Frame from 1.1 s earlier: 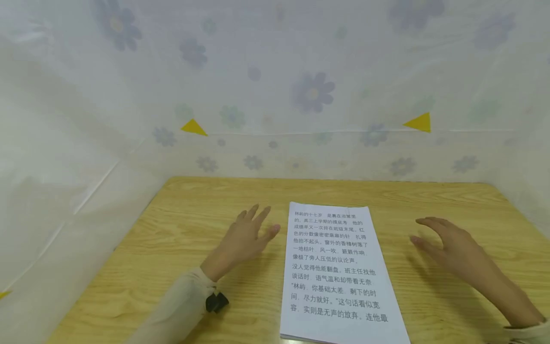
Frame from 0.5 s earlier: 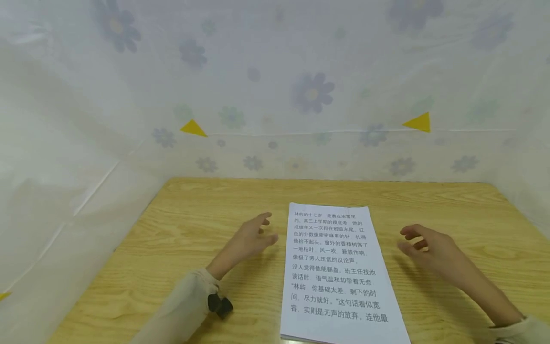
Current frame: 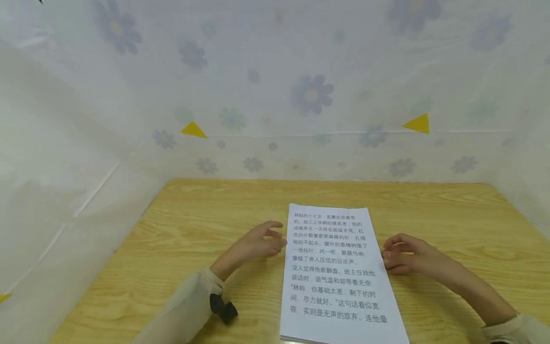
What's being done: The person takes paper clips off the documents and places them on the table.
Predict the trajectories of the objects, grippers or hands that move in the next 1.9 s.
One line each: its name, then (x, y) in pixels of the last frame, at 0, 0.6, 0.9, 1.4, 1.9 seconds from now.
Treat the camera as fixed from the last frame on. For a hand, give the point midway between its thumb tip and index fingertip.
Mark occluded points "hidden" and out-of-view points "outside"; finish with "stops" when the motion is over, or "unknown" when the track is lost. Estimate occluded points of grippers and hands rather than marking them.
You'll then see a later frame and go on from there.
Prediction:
stack of printed white pages: (333, 266) (335, 263) (333, 262) (334, 256) (335, 243)
right hand: (387, 252) (385, 249) (376, 255) (376, 245) (384, 235)

